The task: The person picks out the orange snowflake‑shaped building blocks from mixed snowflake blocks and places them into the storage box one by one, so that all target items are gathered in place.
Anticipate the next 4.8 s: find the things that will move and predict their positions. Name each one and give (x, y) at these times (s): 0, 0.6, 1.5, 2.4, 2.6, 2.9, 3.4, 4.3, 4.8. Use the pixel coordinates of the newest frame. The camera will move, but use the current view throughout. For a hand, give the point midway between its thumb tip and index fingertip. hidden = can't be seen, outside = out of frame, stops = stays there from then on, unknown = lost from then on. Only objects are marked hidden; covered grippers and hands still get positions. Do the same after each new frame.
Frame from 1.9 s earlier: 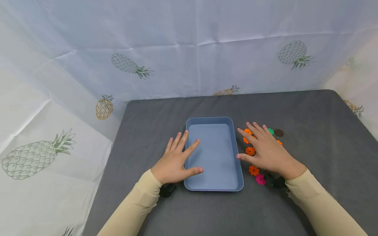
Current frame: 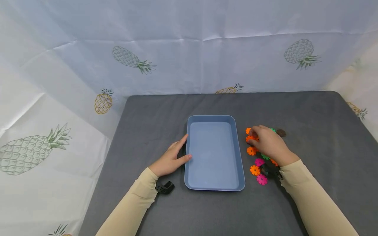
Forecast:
orange snowflake block: (249, 140) (244, 125) (210, 122) (196, 124) stops
right hand: (251, 140) (247, 128) (212, 124) (197, 123) (196, 124) (195, 123) (195, 124) (199, 125) (217, 122)

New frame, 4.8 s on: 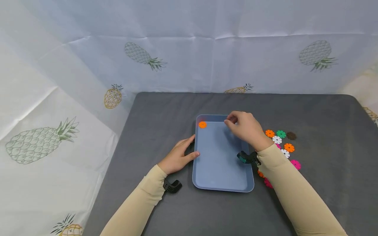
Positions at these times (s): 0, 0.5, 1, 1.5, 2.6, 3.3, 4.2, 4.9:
orange snowflake block: (258, 133) (258, 133) (258, 133) (258, 132) (250, 121) (224, 121) (204, 129) (202, 132)
right hand: (226, 122) (246, 124) (257, 129) (258, 131) (255, 121) (228, 121) (207, 127) (206, 132)

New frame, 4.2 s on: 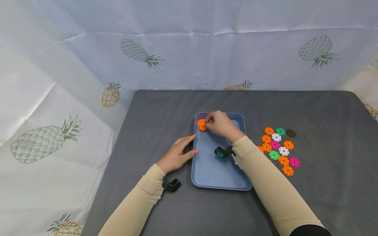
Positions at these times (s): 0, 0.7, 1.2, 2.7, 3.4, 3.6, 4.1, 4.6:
right hand: (205, 125) (204, 130) (204, 130) (205, 128) (210, 129) (214, 131) (233, 133) (250, 138)

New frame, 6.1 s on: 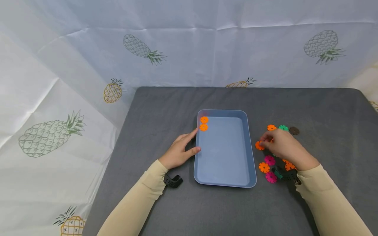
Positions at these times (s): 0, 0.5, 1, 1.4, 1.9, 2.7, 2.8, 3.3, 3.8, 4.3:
orange snowflake block: (259, 146) (256, 130) (238, 126) (222, 126) (211, 131) (204, 135) stops
right hand: (262, 145) (261, 131) (243, 126) (227, 128) (214, 131) (209, 137) stops

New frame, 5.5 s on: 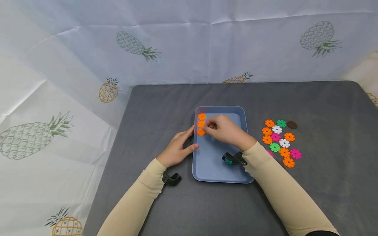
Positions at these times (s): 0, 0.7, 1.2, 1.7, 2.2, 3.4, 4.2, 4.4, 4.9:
orange snowflake block: hidden (262, 161) (262, 161) (262, 161) (262, 163) (258, 156) (251, 135) (243, 133) (221, 134)
right hand: (204, 131) (218, 138) (239, 141) (255, 151) (263, 160) (260, 157) (257, 137) (248, 135) (226, 136)

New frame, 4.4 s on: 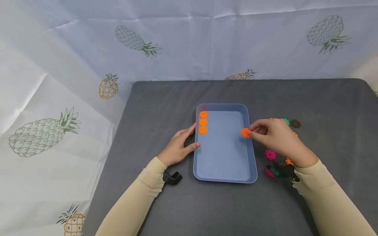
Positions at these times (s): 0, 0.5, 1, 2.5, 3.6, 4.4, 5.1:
orange snowflake block: (246, 132) (223, 133) (209, 133) (202, 139) stops
right hand: (251, 134) (228, 135) (212, 134) (206, 140) (206, 137) (210, 135) (236, 127)

